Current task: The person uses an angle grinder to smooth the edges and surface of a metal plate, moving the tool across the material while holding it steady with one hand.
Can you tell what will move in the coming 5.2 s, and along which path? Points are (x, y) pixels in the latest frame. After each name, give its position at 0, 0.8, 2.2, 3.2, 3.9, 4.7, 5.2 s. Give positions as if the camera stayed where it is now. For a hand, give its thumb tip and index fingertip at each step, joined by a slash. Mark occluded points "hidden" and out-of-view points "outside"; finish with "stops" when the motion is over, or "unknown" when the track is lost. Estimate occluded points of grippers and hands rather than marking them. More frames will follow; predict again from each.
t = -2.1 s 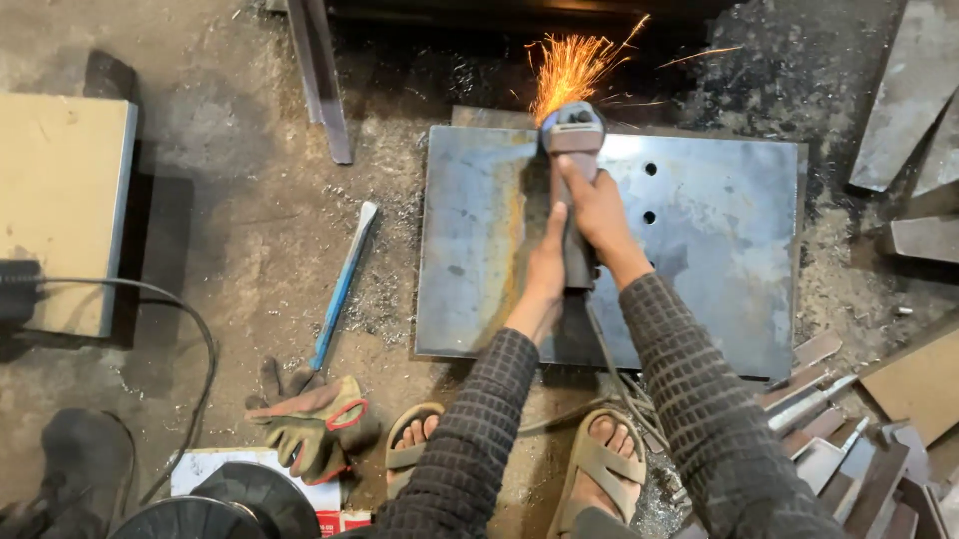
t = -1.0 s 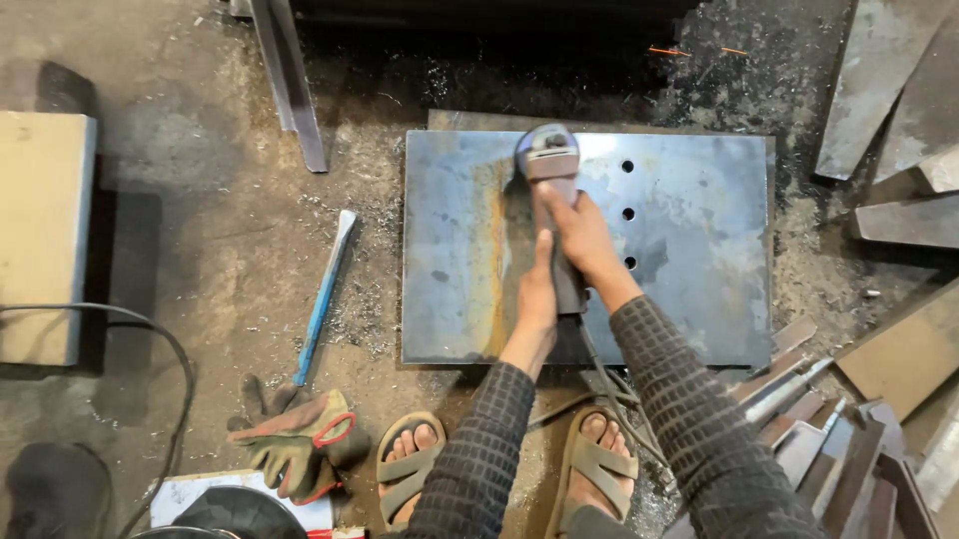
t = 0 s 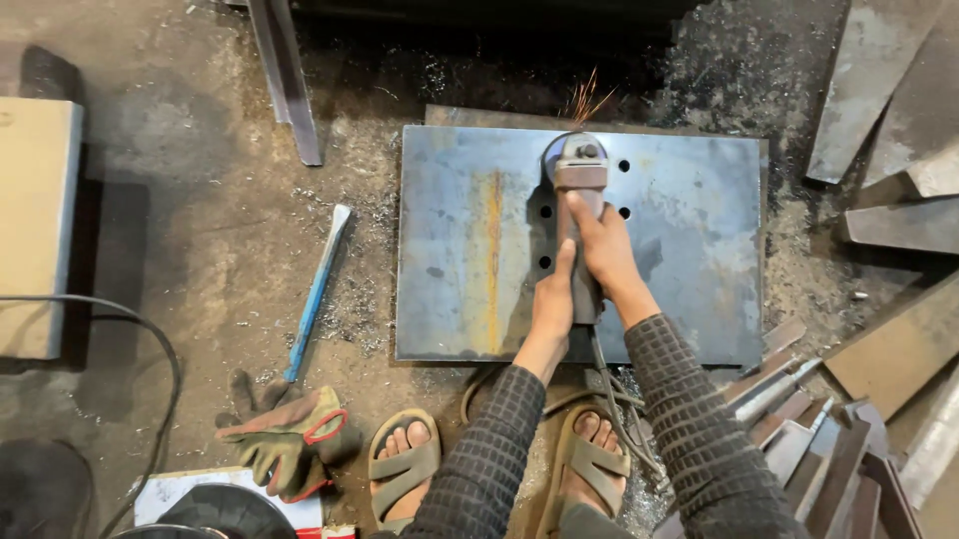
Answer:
corded angle grinder: (580, 217) (542, 245) (622, 181) (778, 280) (764, 208) (618, 224) (746, 255)
left hand: (568, 246)/(595, 282) (538, 285)/(568, 311) (605, 206)/(625, 246) (767, 305)/(718, 332) (755, 234)/(711, 269) (603, 258)/(618, 297) (732, 283)/(708, 309)
right hand: (575, 199)/(582, 208) (533, 237)/(547, 244) (616, 159)/(624, 178) (800, 260)/(769, 266) (781, 185)/(752, 200) (617, 210)/(616, 219) (762, 233)/(736, 241)

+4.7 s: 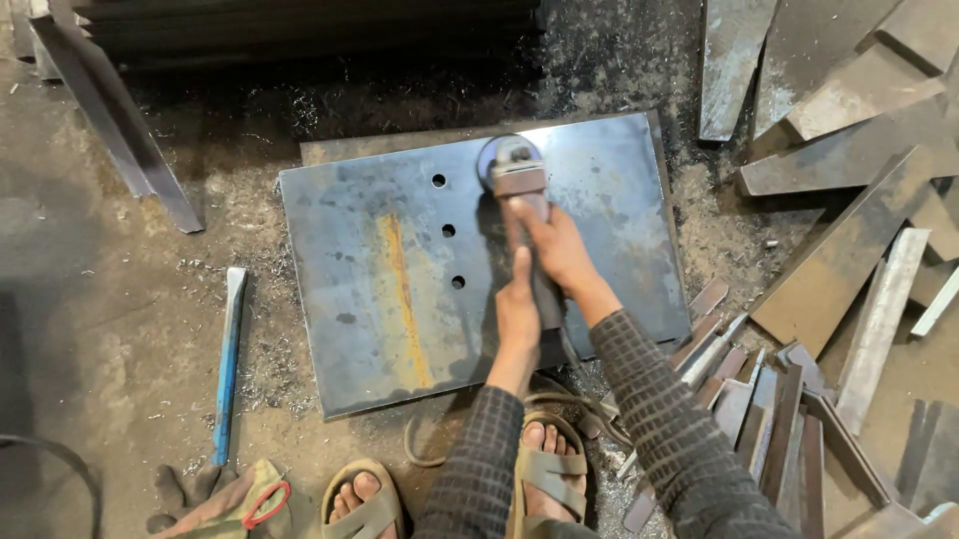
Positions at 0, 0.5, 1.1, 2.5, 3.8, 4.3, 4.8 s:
corded angle grinder: (524, 219) (645, 221) (533, 225) (443, 291) (303, 305) (384, 296) (278, 306)
left hand: (519, 255)/(544, 285) (636, 250)/(627, 276) (529, 259)/(553, 287) (443, 329)/(473, 349) (305, 345)/(357, 347) (387, 330)/(427, 345) (284, 343)/(350, 351)
right hand: (517, 208)/(523, 214) (651, 199)/(634, 209) (528, 209)/(532, 215) (431, 282)/(438, 280) (272, 302)/(300, 295) (362, 282)/(377, 282) (250, 302)/(285, 292)

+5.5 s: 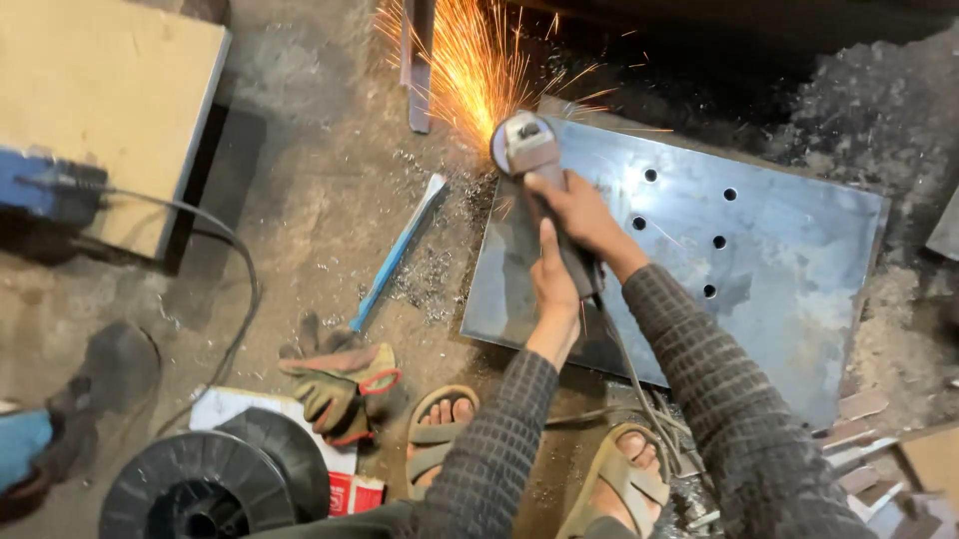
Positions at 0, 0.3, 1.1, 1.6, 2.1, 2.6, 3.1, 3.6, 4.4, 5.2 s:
corded angle grinder: (547, 195) (591, 241) (590, 257) (653, 249) (644, 258) (609, 265) (600, 195) (570, 252) (562, 253) (553, 250)
left hand: (548, 226)/(584, 254) (585, 278)/(619, 301) (591, 300)/(623, 298) (643, 290)/(669, 316) (639, 302)/(668, 310) (615, 305)/(646, 305) (599, 236)/(626, 237) (581, 296)/(603, 282) (572, 305)/(590, 289) (567, 304)/(571, 284)
right hand: (535, 177)/(551, 188) (583, 227)/(590, 230) (582, 251)/(597, 244) (646, 240)/(650, 242) (636, 253)/(642, 252) (601, 258)/(612, 247) (587, 184)/(595, 191) (556, 254)/(572, 242) (548, 263)/(565, 246) (538, 263)/(566, 245)

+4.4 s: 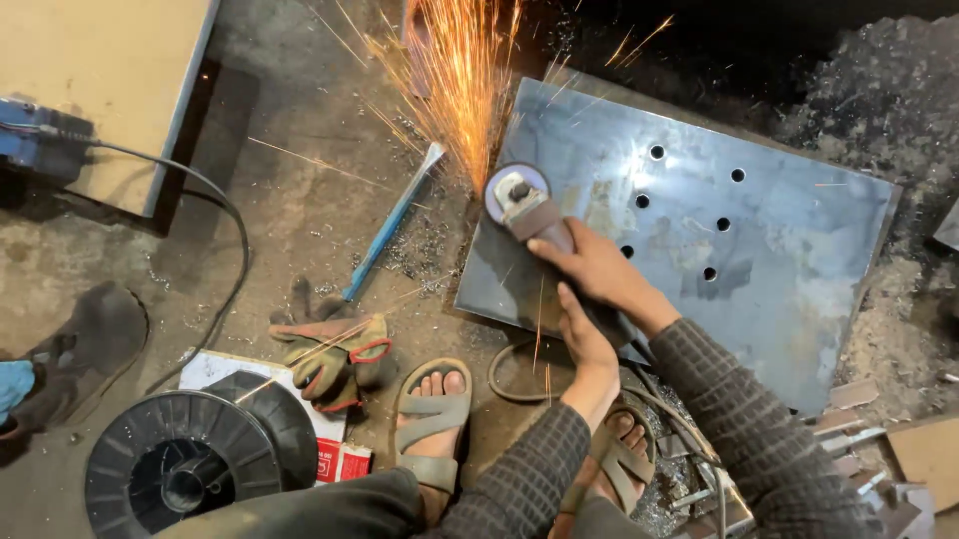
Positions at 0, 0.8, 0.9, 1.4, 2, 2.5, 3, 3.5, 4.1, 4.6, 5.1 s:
corded angle grinder: (551, 243) (543, 239) (546, 236) (605, 217) (669, 245) (698, 254) (712, 286) (725, 287) (716, 284) (683, 271) (621, 287)
left hand: (558, 294)/(578, 282) (553, 295)/(560, 277) (554, 292)/(563, 275) (595, 262)/(624, 281) (656, 286)/(661, 323) (672, 294)/(688, 317) (694, 326)/(695, 359) (704, 323)/(712, 352) (696, 321)/(703, 352) (667, 316)/(688, 342) (619, 332)/(649, 333)
right hand: (535, 248)/(555, 236) (526, 248)/(556, 235) (526, 245)/(557, 233) (590, 211)/(608, 215) (666, 233)/(674, 242) (702, 242)/(702, 253) (714, 272)/(715, 274) (725, 271)/(730, 283) (717, 269)/(724, 275) (677, 264)/(690, 264) (613, 282)/(631, 272)

